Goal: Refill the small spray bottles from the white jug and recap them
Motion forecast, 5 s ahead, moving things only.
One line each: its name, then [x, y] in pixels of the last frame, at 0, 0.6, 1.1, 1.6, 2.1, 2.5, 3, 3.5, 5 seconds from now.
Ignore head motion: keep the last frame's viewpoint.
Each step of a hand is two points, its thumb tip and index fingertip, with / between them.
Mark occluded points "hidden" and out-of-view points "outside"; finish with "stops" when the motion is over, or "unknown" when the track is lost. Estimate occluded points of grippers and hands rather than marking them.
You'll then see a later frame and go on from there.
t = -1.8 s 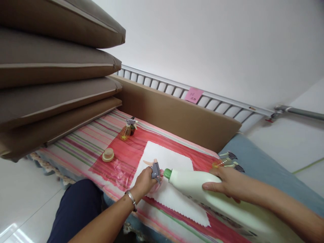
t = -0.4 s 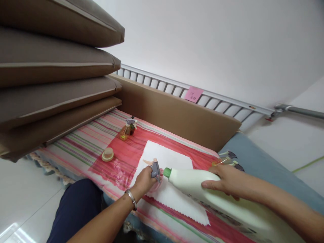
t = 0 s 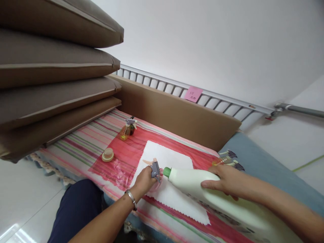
white detergent jug: [223, 201] [227, 204] [199, 158] [190, 156] stops
gray spray head with pink trigger: [154, 169] [152, 168] [150, 167] [151, 168] [153, 165] [200, 156] [192, 160] [165, 163] [162, 164]
right hand: [202, 183]/[209, 185] [223, 173]/[227, 191] [194, 160]/[192, 166] [193, 166]/[195, 165] [153, 166]/[152, 166] [200, 154]/[196, 153] [190, 158]/[187, 161] [163, 163]/[160, 158] [163, 168]/[160, 167]

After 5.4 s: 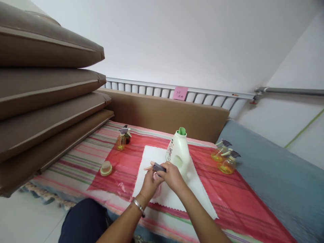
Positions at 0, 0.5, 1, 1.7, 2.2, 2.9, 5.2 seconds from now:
pink spray bottle: [157, 186] [154, 187] [158, 187] [154, 188] [157, 187] [155, 186] [239, 176]
gray spray head with pink trigger: [158, 167] [159, 166] [159, 166] [158, 166] [159, 166] [159, 167] [247, 164]
left hand: [164, 176]/[163, 168] [164, 178]/[165, 174] [164, 174]/[163, 168] [165, 177]/[164, 173] [164, 175]/[163, 168] [165, 179]/[165, 173] [152, 185]/[154, 176]
right hand: [159, 172]/[158, 172] [161, 170]/[158, 171] [160, 170]/[158, 170] [159, 170]/[159, 171] [160, 169]/[158, 170] [160, 170]/[158, 170] [247, 228]/[238, 220]

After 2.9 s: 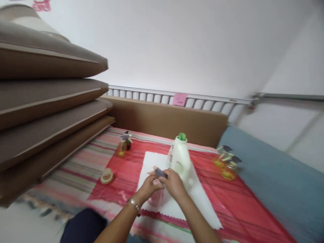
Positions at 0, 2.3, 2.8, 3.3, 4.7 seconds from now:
pink spray bottle: [156, 194] [240, 183] stops
gray spray head with pink trigger: [160, 173] [248, 170] stops
yellow spray bottle: [122, 148] [122, 148] [122, 148] [122, 148] [144, 176]
gray spray head with pale green trigger: [125, 137] [125, 137] [125, 137] [125, 137] [148, 159]
left hand: [166, 186]/[166, 180] [153, 193]/[155, 183] [153, 202]/[156, 189] [141, 169]/[143, 165] [142, 170]/[140, 166]
right hand: [161, 177]/[159, 177] [252, 239]/[242, 230] unknown

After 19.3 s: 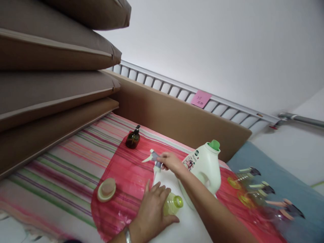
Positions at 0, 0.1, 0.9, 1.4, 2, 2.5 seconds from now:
yellow spray bottle: [171, 205] [171, 204] [167, 199] stops
gray spray head with pale green trigger: [156, 159] [172, 147] [180, 182] [180, 186] stops
left hand: [179, 225]/[173, 190] [179, 222]/[172, 189] [169, 214]/[169, 185] [170, 214]/[169, 186] [170, 213]/[169, 184] [172, 215]/[169, 185]
right hand: [158, 157]/[160, 160] [174, 151]/[175, 154] [184, 183]/[183, 184] [180, 189]/[181, 190] stops

